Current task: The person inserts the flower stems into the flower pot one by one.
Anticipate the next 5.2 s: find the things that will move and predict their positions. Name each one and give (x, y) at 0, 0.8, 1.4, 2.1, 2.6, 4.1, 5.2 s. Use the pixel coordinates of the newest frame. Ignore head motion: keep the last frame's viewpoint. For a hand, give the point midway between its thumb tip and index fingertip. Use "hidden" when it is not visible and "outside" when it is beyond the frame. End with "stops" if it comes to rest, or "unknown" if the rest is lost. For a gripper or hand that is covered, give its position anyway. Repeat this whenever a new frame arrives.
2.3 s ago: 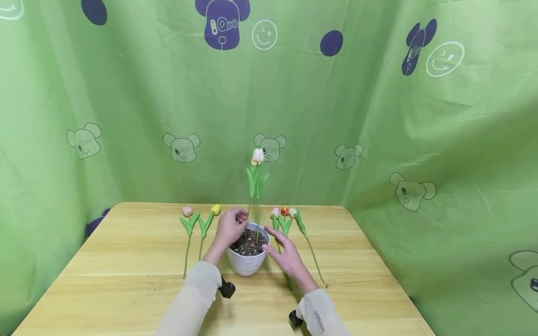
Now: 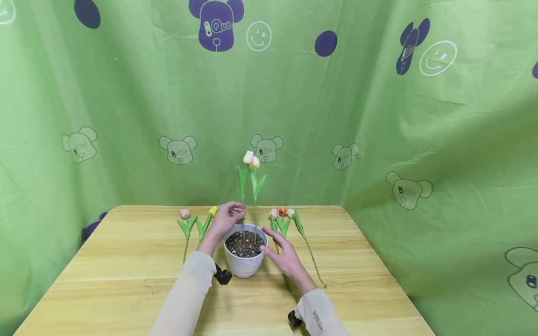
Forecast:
left hand: (258, 210) (257, 216) (258, 215) (257, 213) (252, 210) (196, 245) (201, 250)

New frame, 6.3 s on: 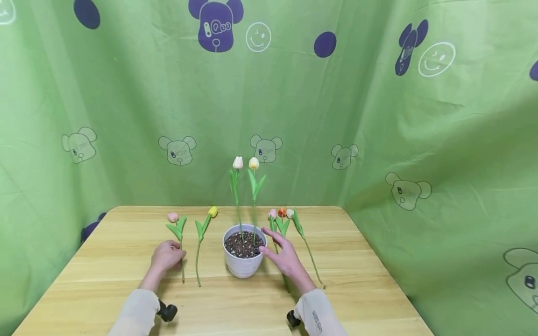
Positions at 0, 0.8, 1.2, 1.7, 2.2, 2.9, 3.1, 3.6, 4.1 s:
pink tulip: (181, 241) (184, 231) (187, 228) (193, 215) (201, 198) (216, 190) (216, 191) (223, 192) (226, 191)
left hand: (197, 249) (199, 244) (201, 239) (209, 230) (219, 216) (234, 208) (236, 208) (240, 209) (243, 210)

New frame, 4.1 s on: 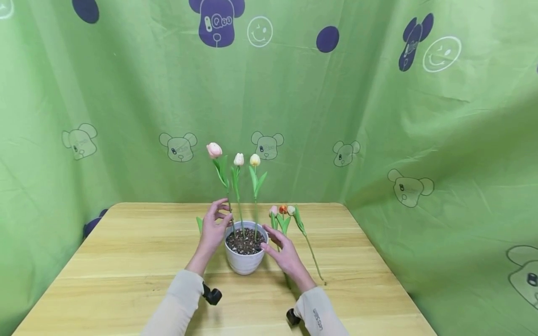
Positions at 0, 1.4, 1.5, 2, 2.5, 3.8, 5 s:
pink tulip: (227, 189) (232, 195) (232, 195) (229, 195) (229, 195) (231, 199) (230, 200)
left hand: (244, 207) (248, 213) (248, 213) (245, 212) (245, 212) (247, 218) (247, 221)

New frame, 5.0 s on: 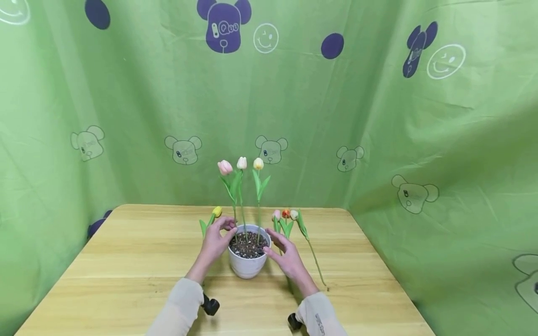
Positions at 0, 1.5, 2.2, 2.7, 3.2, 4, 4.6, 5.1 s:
yellow tulip: (203, 234) (203, 234) (203, 234) (204, 242) (201, 242) (201, 236) (197, 211) (208, 191)
left hand: (250, 225) (241, 219) (215, 239) (217, 245) (216, 246) (214, 244) (213, 223) (223, 205)

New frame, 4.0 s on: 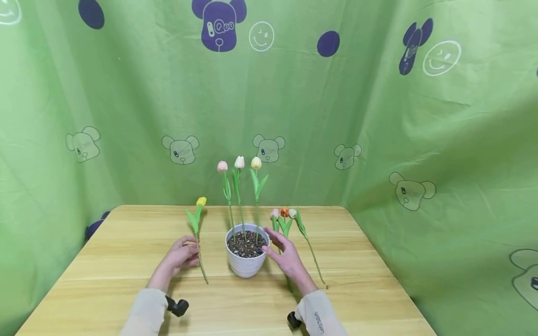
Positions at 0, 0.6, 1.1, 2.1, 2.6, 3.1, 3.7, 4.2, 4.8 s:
yellow tulip: (198, 236) (193, 211) (203, 191) (238, 200) (241, 200) (243, 202) (243, 205) (245, 208) (245, 214)
left hand: (213, 244) (212, 223) (221, 205) (252, 210) (256, 212) (256, 216) (257, 219) (258, 220) (260, 225)

